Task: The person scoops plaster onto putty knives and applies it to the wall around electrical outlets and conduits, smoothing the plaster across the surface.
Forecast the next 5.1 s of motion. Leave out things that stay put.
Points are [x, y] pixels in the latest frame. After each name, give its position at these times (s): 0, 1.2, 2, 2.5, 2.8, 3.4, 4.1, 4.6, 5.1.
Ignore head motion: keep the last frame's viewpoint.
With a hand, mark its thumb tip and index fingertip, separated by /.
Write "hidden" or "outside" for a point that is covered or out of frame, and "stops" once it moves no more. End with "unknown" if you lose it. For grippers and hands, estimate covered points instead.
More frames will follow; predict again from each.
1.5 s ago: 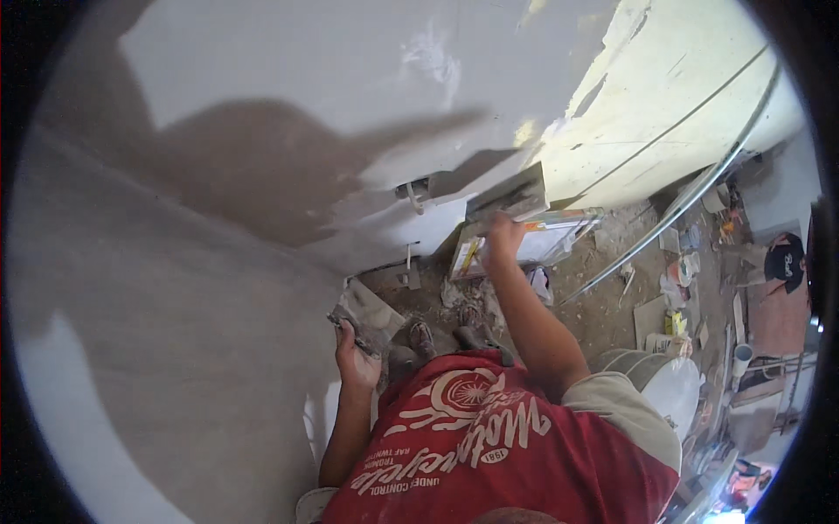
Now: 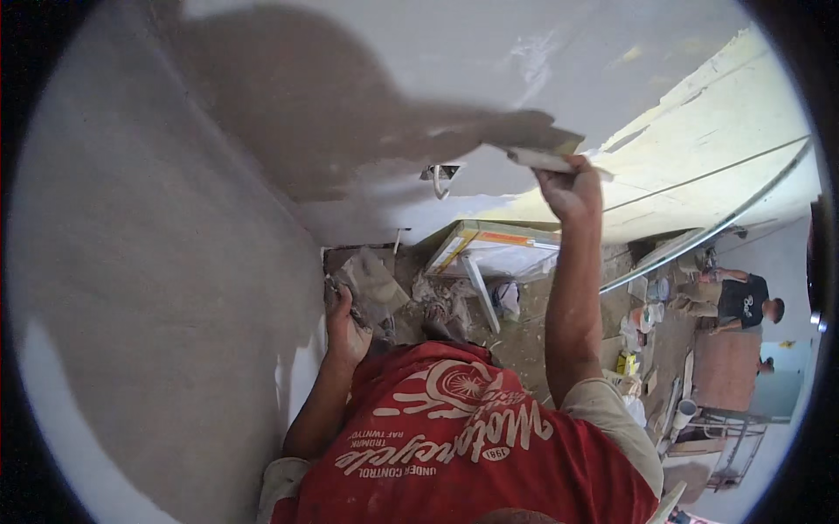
wide plastering blade with wooden grip: [548, 157] [500, 283] [555, 307] [519, 335] [523, 305] [460, 338] [462, 371] [432, 310] [406, 288]
small metal putty scraper: [367, 284] [450, 267] [493, 330] [463, 330] [440, 349] [422, 382] [416, 388] [317, 348] [312, 320]
left hand: [342, 284]/[354, 267] [429, 256]/[439, 245] [479, 325]/[474, 312] [455, 331]/[458, 313] [415, 356]/[414, 324] [404, 384]/[400, 353] [405, 404]/[403, 389] [311, 358]/[283, 346] [313, 333]/[300, 332]
right hand: [566, 151]/[551, 139] [504, 287]/[508, 261] [581, 307]/[557, 283] [521, 348]/[520, 329] [530, 323]/[525, 302] [474, 327]/[457, 321] [474, 361]/[446, 357] [449, 307]/[435, 299] [418, 284]/[404, 278]

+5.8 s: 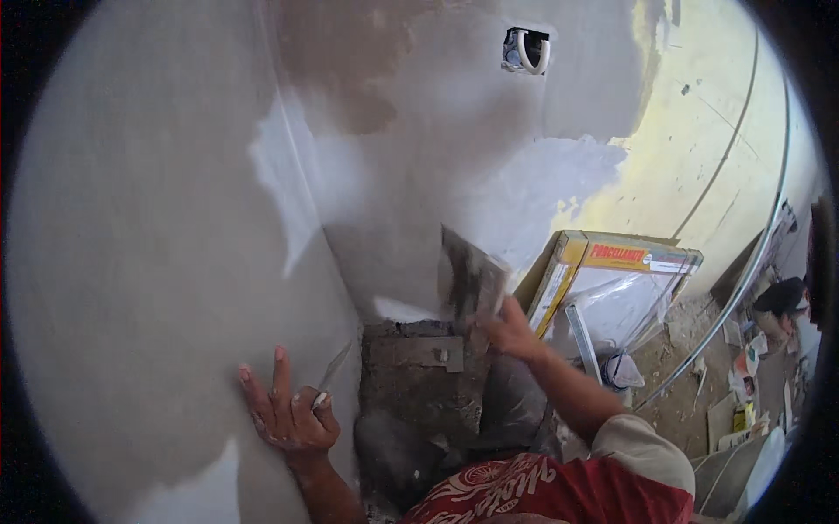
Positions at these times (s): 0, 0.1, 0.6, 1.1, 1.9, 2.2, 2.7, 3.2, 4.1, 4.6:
wide plastering blade with wooden grip: [472, 278] [448, 223] [430, 88] [442, 54] [432, 83] [432, 136] [445, 124] [427, 55] [432, 43] [435, 169]
small metal putty scraper: [332, 373] [332, 379] [321, 397] [320, 396] [322, 394] [318, 394] stops
left hand: [321, 396]/[301, 393] [320, 402]/[301, 398] [312, 415]/[297, 404] [302, 425]/[289, 413] [300, 426]/[284, 410] [301, 427]/[284, 407] [290, 427]/[282, 417] [292, 424]/[259, 389] [302, 432]/[281, 403] [302, 427]/[279, 398]
right hand: [476, 315]/[468, 286] [475, 257]/[464, 218] [426, 106]/[421, 70] [429, 70]/[423, 30] [425, 98]/[421, 62] [422, 145]/[415, 108] [443, 135]/[432, 97] [420, 69]/[415, 28] [425, 57]/[408, 16] [429, 179]/[418, 144]

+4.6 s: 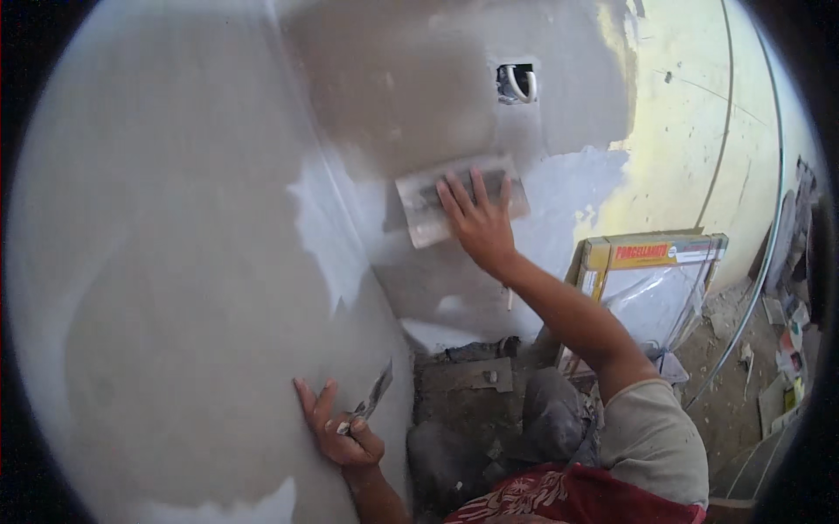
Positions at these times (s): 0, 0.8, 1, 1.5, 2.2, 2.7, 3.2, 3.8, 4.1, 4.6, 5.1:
wide plastering blade with wooden grip: [461, 199] [447, 100] [463, 152] [503, 160] [512, 138] [539, 183] [551, 227] [446, 225] [475, 323] [488, 386] [521, 402]
small metal putty scraper: [372, 397] [374, 396] [370, 401] [371, 396] [372, 393] [372, 390] [371, 392] [379, 390] [394, 385] [445, 380] [473, 392]
left hand: [359, 420]/[339, 400] [351, 418]/[340, 413] [348, 422]/[336, 417] [348, 418]/[338, 415] [348, 418]/[325, 398] [355, 413]/[340, 405] [353, 416]/[330, 392] [358, 414]/[343, 397] [369, 392]/[372, 384] [441, 389]/[437, 375] [467, 424]/[463, 412]
right hand: [458, 208]/[443, 180] [446, 118]/[428, 82] [461, 161]/[445, 128] [504, 176]/[496, 144] [506, 158]/[494, 127] [537, 196]/[530, 163] [560, 232]/[551, 205] [451, 234]/[441, 202] [492, 347]/[476, 318] [495, 401]/[478, 376] [525, 386]/[502, 385]

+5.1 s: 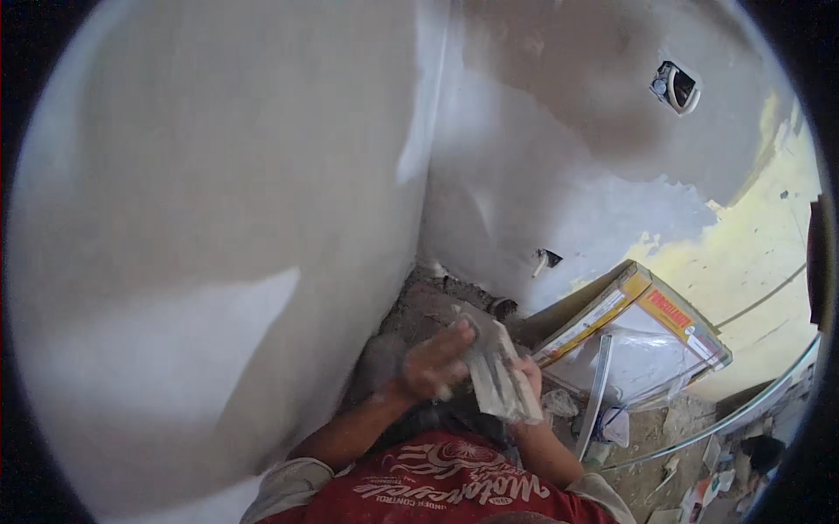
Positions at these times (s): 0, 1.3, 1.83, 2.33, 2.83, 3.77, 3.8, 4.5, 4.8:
wide plastering blade with wooden grip: [499, 371] [503, 94] [468, 221] [503, 92] [467, 245] [487, 340] [481, 343] [538, 21] [505, 99]
small metal putty scraper: [465, 334] [368, 308] [369, 311] [371, 310] [368, 313] [419, 262] [418, 268] [418, 294] [413, 289]
left hand: [440, 363]/[445, 349] [351, 328]/[357, 307] [351, 335]/[356, 313] [349, 333]/[355, 310] [348, 324]/[354, 305] [401, 278]/[396, 258] [409, 288]/[400, 267] [404, 307]/[404, 289] [398, 305]/[398, 289]
right hand: [513, 357]/[492, 343] [497, 115]/[497, 78] [462, 232]/[455, 205] [494, 101]/[493, 67] [462, 255]/[458, 228] [509, 341]/[498, 334] [509, 342]/[493, 335] [533, 36]/outside [492, 105]/[488, 70]

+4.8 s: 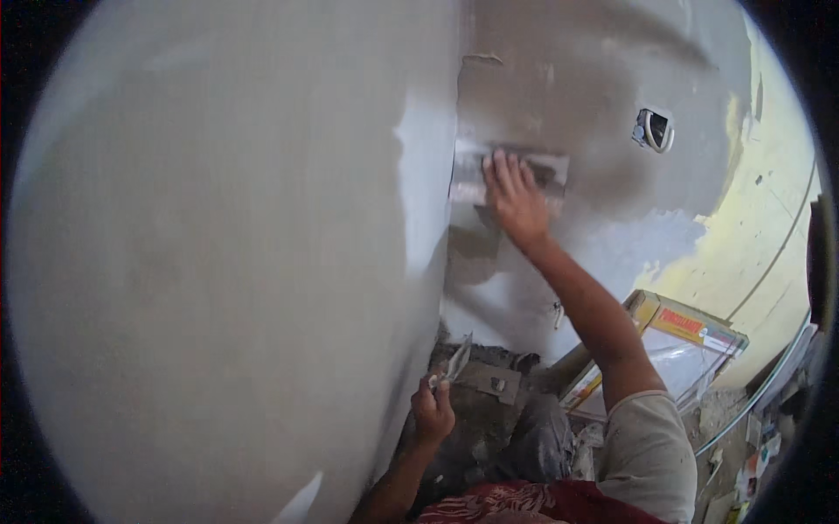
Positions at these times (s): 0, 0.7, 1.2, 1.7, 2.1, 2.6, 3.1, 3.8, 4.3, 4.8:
wide plastering blade with wooden grip: [509, 178] [505, 192] [518, 110] [497, 251] [502, 311] [556, 349] [518, 215] [515, 140] [512, 120] [523, 147]
small metal putty scraper: [455, 362] [448, 365] [449, 364] [444, 366] [454, 371] [469, 378] [434, 382] [414, 369] stops
left hand: [444, 378]/[440, 364] [436, 379]/[434, 362] [437, 377]/[435, 363] [429, 378]/[430, 366] [430, 370]/[434, 359] [452, 373]/[449, 357] [419, 403]/[414, 384] [403, 393]/[396, 377] [408, 398]/[399, 387] [405, 391]/[407, 381]
right hand: [498, 185]/[492, 154] [498, 202]/[488, 173] [515, 134]/[502, 97] [488, 263]/[480, 237] [516, 338]/[511, 302] [565, 363]/[545, 339] [555, 222]/[532, 195] [507, 144]/[499, 110] [510, 132]/[491, 98] [513, 157]/[508, 122]

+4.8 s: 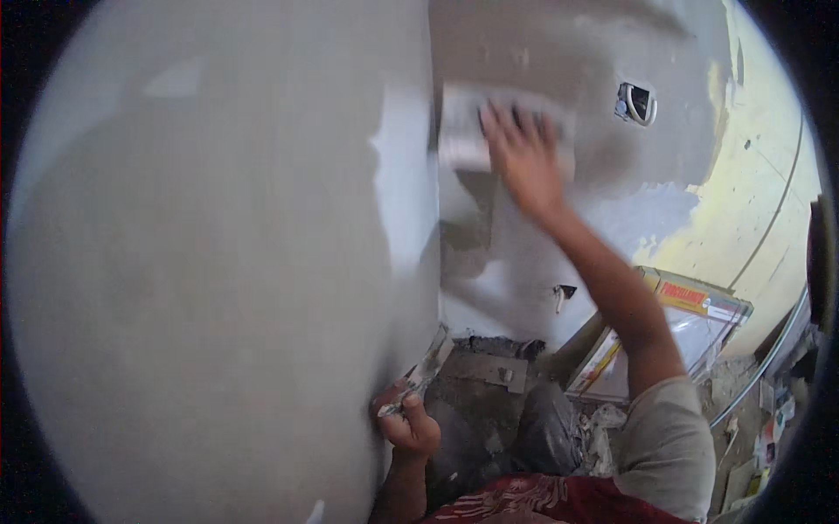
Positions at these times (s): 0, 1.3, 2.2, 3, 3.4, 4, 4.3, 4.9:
wide plastering blade with wooden grip: [506, 132] [555, 101] [508, 206] [520, 395] [542, 398] [507, 377] [473, 411] [487, 406]
small metal putty scraper: [421, 372] [411, 373] [411, 374] [473, 380] [488, 396] [413, 370] [398, 374] [419, 386]
left hand: [409, 391]/[411, 382] [401, 391]/[399, 378] [404, 392]/[399, 380] [441, 393]/[432, 385] [479, 390]/[475, 382] [409, 357]/[382, 340] [400, 369]/[366, 348] [415, 388]/[389, 384]
right hand: [497, 144]/[488, 108] [547, 122]/[533, 86] [500, 223]/[488, 197] [521, 416]/[524, 389] [544, 409]/[542, 388] [510, 369]/[499, 355] [478, 396]/[467, 399] [491, 385]/[475, 393]

